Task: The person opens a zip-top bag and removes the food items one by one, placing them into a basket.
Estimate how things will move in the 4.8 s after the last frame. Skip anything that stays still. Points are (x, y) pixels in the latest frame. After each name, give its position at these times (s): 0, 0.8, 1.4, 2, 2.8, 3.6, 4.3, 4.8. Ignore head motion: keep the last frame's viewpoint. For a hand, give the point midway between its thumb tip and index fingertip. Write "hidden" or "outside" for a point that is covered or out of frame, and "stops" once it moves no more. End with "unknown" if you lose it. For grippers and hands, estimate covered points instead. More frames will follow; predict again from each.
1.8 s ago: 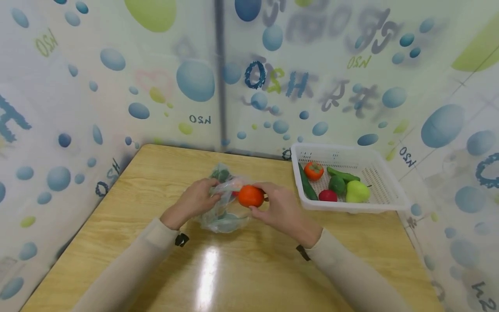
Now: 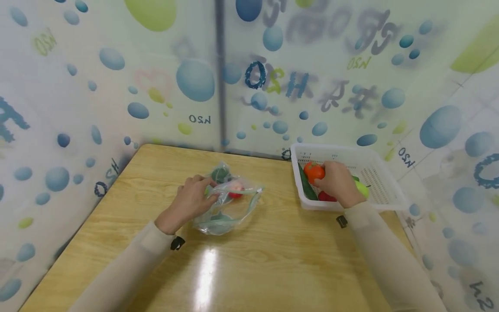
orange tangerine: (316, 174) (321, 178) (327, 182) stops
green apple: hidden (214, 195) (214, 195) (214, 195) (224, 206) (227, 206) (231, 207) (233, 210)
right hand: (315, 177) (297, 169) (246, 202) (225, 213) (223, 205) (221, 200) (225, 206) (224, 208)

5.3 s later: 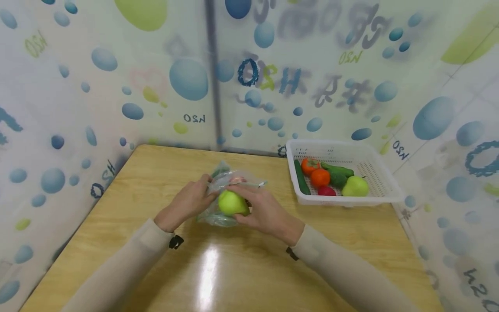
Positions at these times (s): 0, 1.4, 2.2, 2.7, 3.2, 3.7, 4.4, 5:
green apple: (232, 203) (282, 162) (310, 166) (308, 180) stops
left hand: (211, 188) (213, 189) (209, 191) (209, 191) (209, 191) (212, 188) (221, 181) (218, 183)
right hand: (225, 202) (278, 163) (306, 164) (306, 169) (299, 166) (268, 182) (234, 198) (234, 192)

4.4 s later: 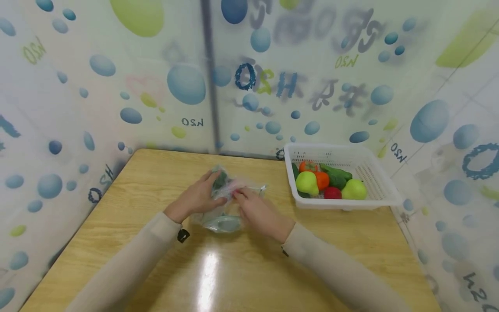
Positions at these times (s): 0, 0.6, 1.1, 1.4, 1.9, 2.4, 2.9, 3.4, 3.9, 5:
red apple: (236, 190) (236, 194) (236, 202) (238, 204) (265, 180) (316, 176) (324, 184) (325, 189) (325, 194) (325, 194)
dark green lime: (219, 179) (223, 181) (224, 187) (223, 185) (220, 187) (218, 187) (217, 188) (215, 189) (218, 190) (231, 204)
left hand: (219, 184) (216, 186) (221, 191) (221, 192) (219, 192) (218, 192) (218, 191) (216, 192) (217, 192) (219, 198)
right hand: (231, 201) (232, 196) (231, 203) (229, 205) (256, 180) (309, 174) (318, 182) (285, 173) (232, 206) (224, 204)

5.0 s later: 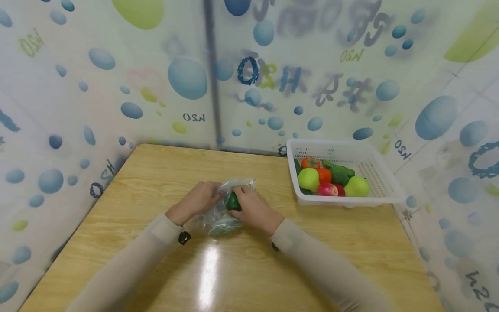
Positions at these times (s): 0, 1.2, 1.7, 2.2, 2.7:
clear zip-top bag: (224, 210) (224, 199) (222, 195) (220, 192) (218, 190)
dark green lime: (233, 201) (251, 185) (296, 159) (329, 149) (323, 158)
left hand: (221, 195) (217, 180) (212, 181) (208, 180) (207, 181)
right hand: (226, 201) (244, 185) (288, 158) (322, 151) (320, 160)

